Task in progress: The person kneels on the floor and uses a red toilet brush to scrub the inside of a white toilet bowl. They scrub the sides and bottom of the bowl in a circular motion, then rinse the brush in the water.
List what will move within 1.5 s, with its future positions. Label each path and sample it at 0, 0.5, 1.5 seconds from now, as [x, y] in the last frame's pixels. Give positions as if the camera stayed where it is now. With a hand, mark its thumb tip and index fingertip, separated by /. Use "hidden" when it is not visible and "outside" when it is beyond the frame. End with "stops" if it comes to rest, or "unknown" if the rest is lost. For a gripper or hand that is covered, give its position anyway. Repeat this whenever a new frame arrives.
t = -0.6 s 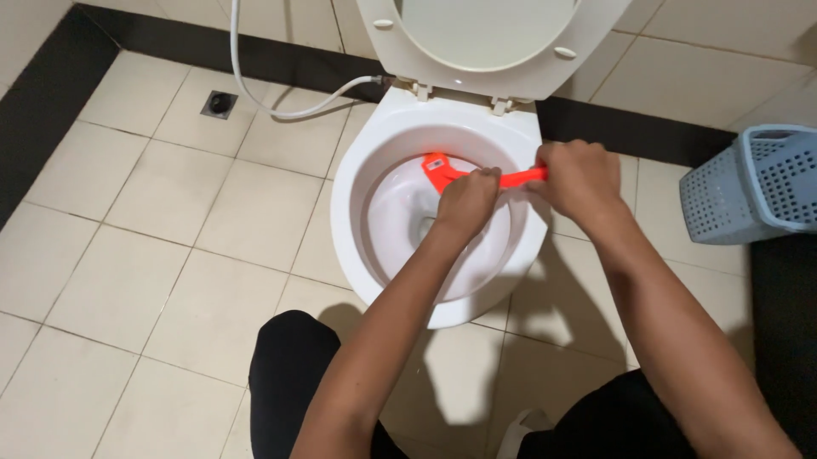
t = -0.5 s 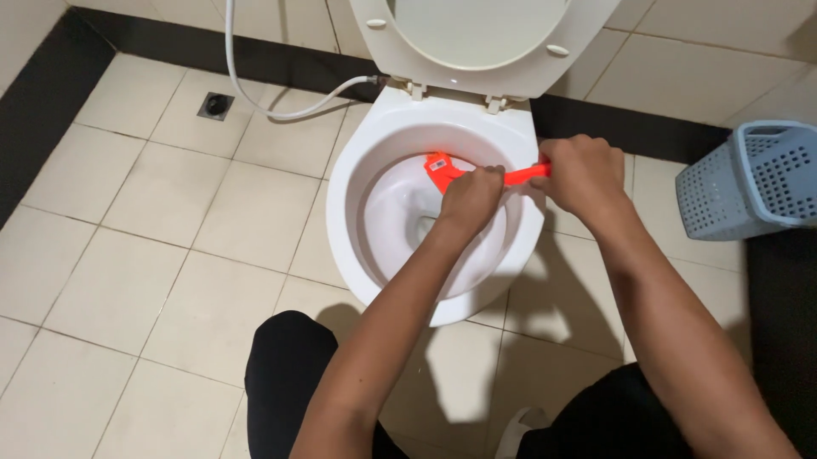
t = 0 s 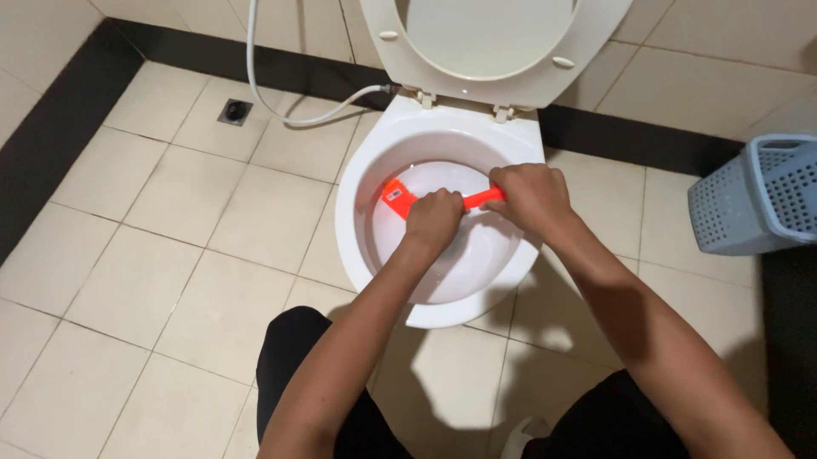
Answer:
red toilet brush: [453, 204] [498, 191] [480, 191]
left hand: [456, 211]/[453, 213] [497, 198]/[493, 195] [482, 195]/[478, 196]
right hand: [486, 208]/[498, 192] [527, 203]/[543, 187] [511, 200]/[525, 186]

